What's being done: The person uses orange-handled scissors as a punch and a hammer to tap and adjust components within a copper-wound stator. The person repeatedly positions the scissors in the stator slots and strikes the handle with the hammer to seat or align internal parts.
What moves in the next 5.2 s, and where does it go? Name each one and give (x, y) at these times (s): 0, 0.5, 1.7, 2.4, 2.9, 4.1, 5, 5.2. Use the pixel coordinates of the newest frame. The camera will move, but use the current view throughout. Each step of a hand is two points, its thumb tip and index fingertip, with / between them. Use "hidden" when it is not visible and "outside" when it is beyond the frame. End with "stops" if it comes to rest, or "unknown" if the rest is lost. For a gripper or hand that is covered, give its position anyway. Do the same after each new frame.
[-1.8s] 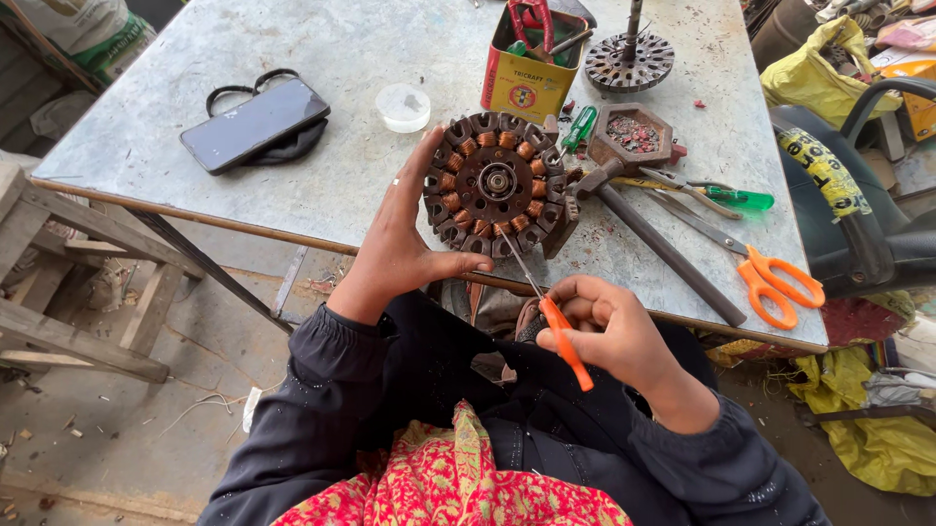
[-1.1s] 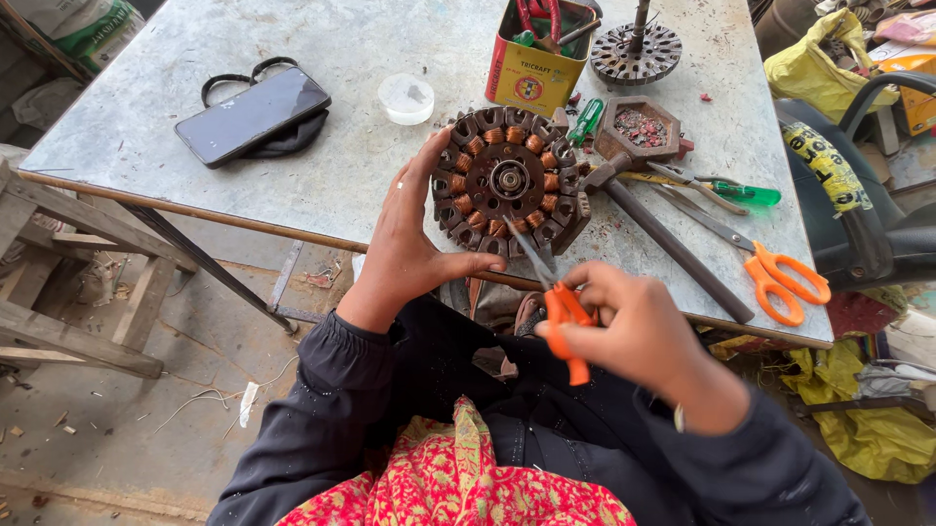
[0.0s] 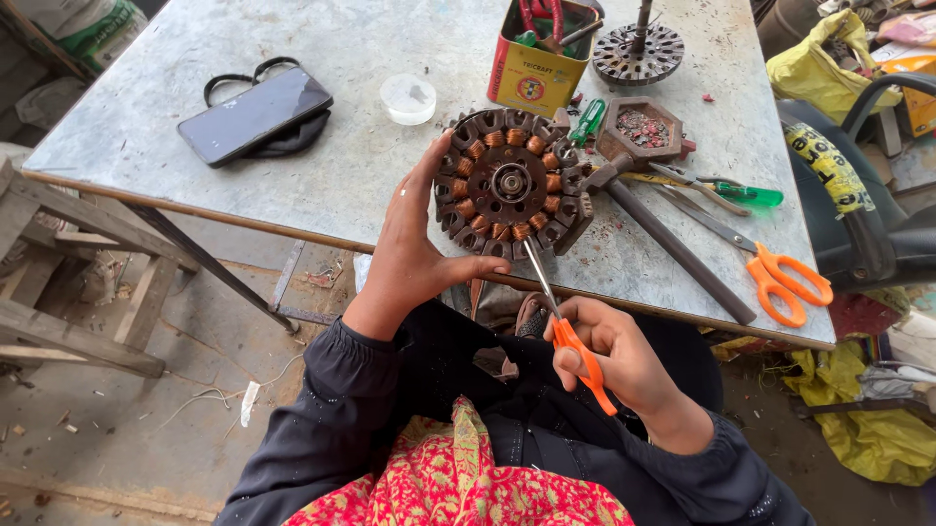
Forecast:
small orange-handled scissors: (563, 324) (541, 307) (538, 296) (565, 293) (531, 298) (568, 302) (549, 296) (543, 295)
left hand: (509, 273)/(442, 137) (508, 270)/(438, 137) (503, 258)/(428, 144) (502, 266)/(427, 146) (502, 262)/(425, 147) (532, 259)/(518, 213) (526, 258)/(522, 224) (523, 259)/(522, 224)
right hand: (558, 357)/(550, 335) (537, 331)/(530, 317) (563, 309)/(513, 311) (610, 300)/(541, 321) (524, 321)/(517, 297) (591, 324)/(558, 319) (537, 329)/(543, 304) (534, 329)/(538, 302)

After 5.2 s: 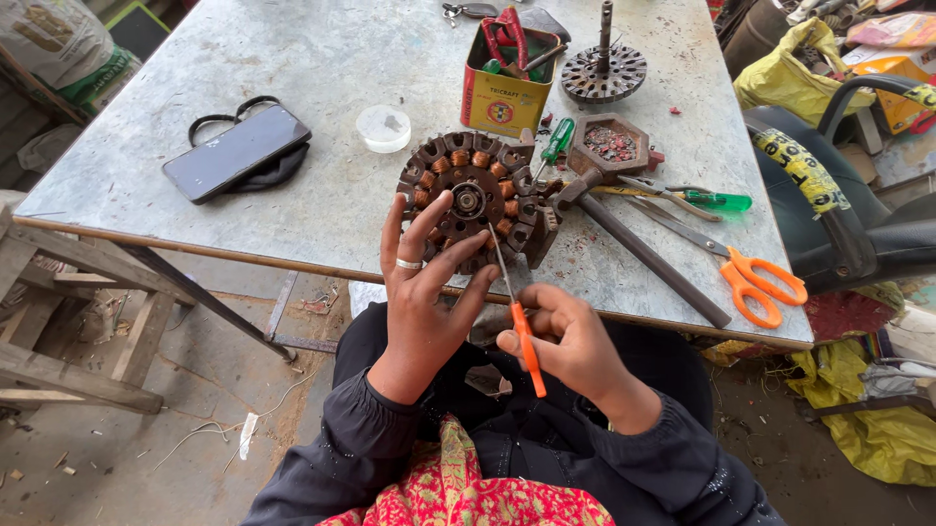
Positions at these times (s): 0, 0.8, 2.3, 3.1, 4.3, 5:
small orange-handled scissors: (516, 308) (498, 312) (426, 310) (427, 308) (427, 306) (423, 301)
claw hammer: (636, 244) (636, 244) (624, 243) (613, 309) (575, 302) (536, 279)
left hand: (489, 274)/(484, 241) (528, 383)/(509, 345) (368, 332)/(425, 290) (386, 309)/(417, 302) (407, 315)/(418, 301) (431, 313)/(422, 303)
right hand: (508, 341)/(512, 316) (498, 346)/(491, 304) (631, 279)/(645, 245) (605, 357)/(633, 307) (579, 340)/(594, 297) (556, 329)/(556, 281)

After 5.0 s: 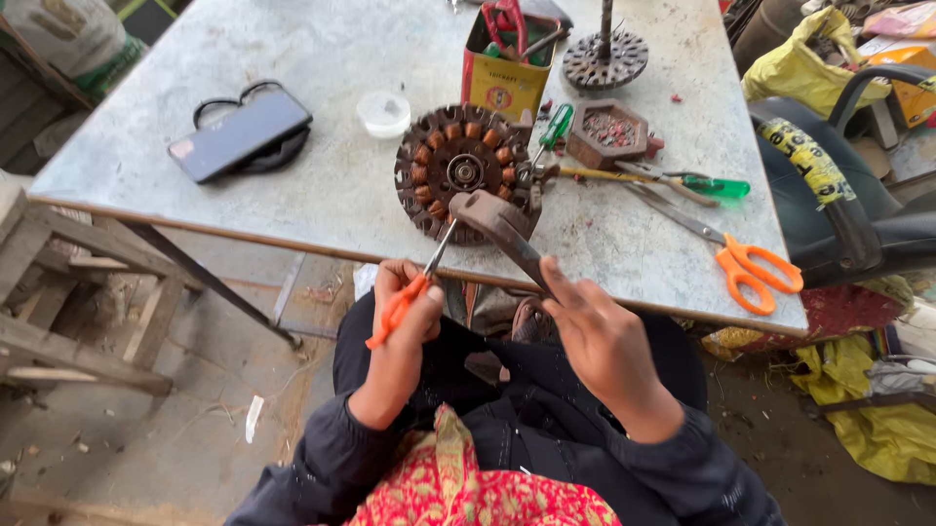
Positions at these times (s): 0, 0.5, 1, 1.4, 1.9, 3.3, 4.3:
small orange-handled scissors: (420, 282) (426, 281) (420, 276) (420, 277) (413, 282) (489, 341) (530, 319)
claw hammer: (532, 263) (556, 268) (630, 278) (585, 289) (521, 263) (645, 262) (645, 262)
left hand: (426, 293)/(418, 284) (380, 295)/(410, 270) (408, 288)/(403, 259) (398, 287)/(419, 265) (413, 294)/(427, 280) (499, 402)/(504, 339) (540, 441)/(527, 326)
right hand: (553, 315)/(554, 266) (571, 312)/(578, 262) (620, 320)/(653, 279) (579, 317)/(593, 283) (545, 311)/(544, 263) (527, 396)/(519, 364) (534, 349)/(523, 306)

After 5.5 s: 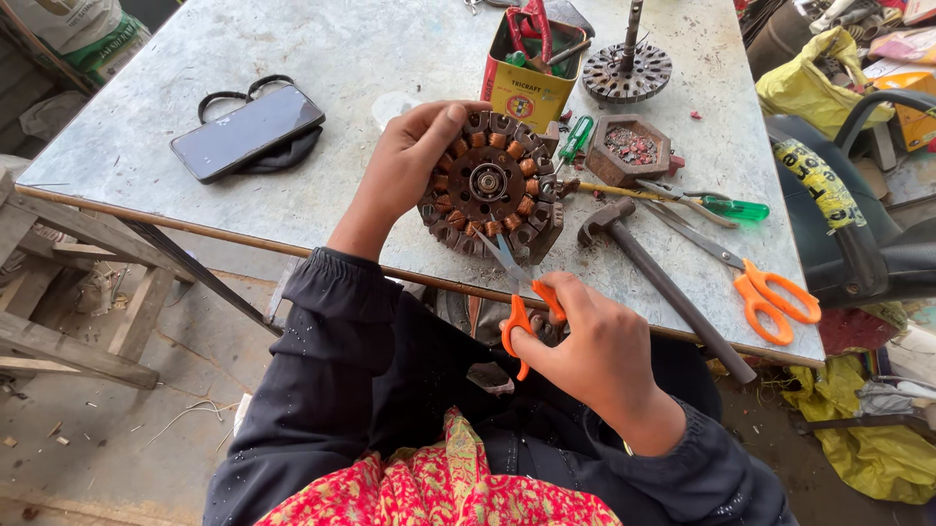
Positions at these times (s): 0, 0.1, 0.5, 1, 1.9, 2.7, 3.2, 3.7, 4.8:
small orange-handled scissors: (522, 288) (521, 282) (524, 283) (510, 279) (492, 293) (478, 293) (474, 296) (472, 295) (471, 289)
claw hammer: (663, 282) (663, 282) (663, 282) (663, 282) (663, 282) (679, 261) (611, 288) (542, 269) (638, 257)
left hand: (457, 108)/(487, 111) (463, 107)/(486, 108) (462, 105)/(485, 104) (475, 94)/(488, 95) (531, 350)/(515, 280) (509, 338)/(502, 306) (500, 335)/(495, 310) (496, 331)/(493, 313) (466, 319)/(490, 300)
right hand: (514, 326)/(545, 285) (513, 322)/(545, 278) (530, 312)/(522, 276) (515, 310)/(504, 284) (495, 327)/(490, 323) (677, 304)/(674, 277) (601, 311)/(602, 279) (569, 298)/(553, 252) (644, 291)/(641, 251)

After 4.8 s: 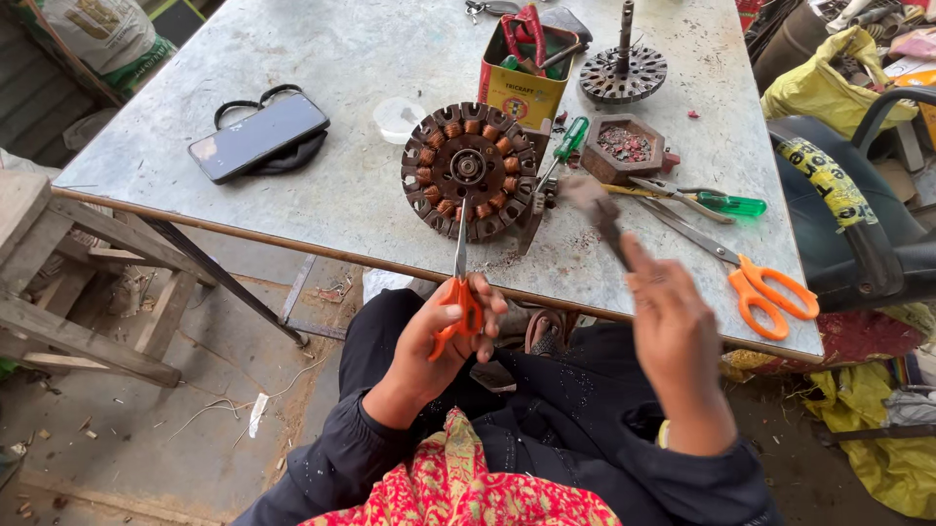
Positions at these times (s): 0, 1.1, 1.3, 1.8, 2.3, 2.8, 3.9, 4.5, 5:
small orange-handled scissors: (459, 281) (520, 304) (521, 309) (508, 298) (517, 289) (524, 285) (512, 269) (519, 269) (526, 259)
claw hammer: (622, 248) (683, 278) stops
left hand: (453, 309)/(478, 292) (540, 329)/(527, 284) (532, 345)/(525, 292) (520, 330)/(511, 282) (522, 313)/(531, 275) (515, 317)/(525, 272) (417, 154)/(423, 110) stops
right hand: (631, 283)/(624, 242) (525, 342)/(533, 305) (528, 344)/(530, 309) (521, 326)/(524, 290) (528, 318)/(541, 278) (535, 318)/(548, 263) (505, 304)/(507, 274) (510, 293)/(514, 286) (507, 302)/(536, 275)

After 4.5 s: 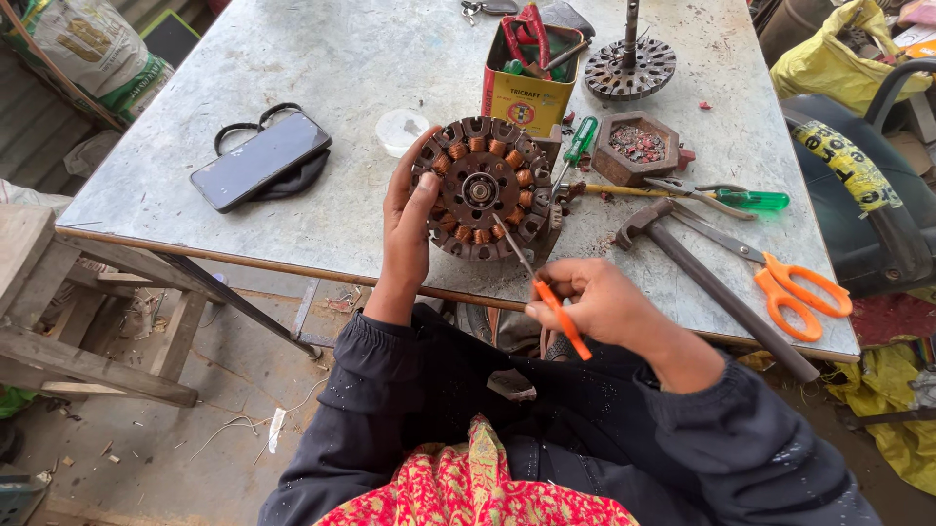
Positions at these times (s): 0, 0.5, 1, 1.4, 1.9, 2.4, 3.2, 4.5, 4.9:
small orange-handled scissors: (540, 286) (549, 279) (548, 281) (534, 290) (540, 290) (549, 289) (541, 286) (513, 298) (509, 296)
claw hammer: (711, 283) (711, 283) (711, 283) (711, 283) (711, 283) (711, 283) (691, 272) (562, 259) (570, 246)
left hand: (429, 177)/(434, 133) (425, 177)/(430, 137) (413, 182)/(405, 140) (551, 382)/(508, 288) (588, 342)/(564, 273) (606, 339)/(567, 255) (593, 320)/(556, 279) (550, 335)/(528, 295) (547, 333)/(527, 296)
right hand: (532, 313)/(536, 305) (532, 327)/(559, 294) (531, 308)/(559, 297) (512, 320)/(540, 279) (525, 332)/(557, 276) (545, 330)/(568, 281) (682, 292)/(699, 269) (581, 295)/(577, 255) (597, 289)/(591, 246)

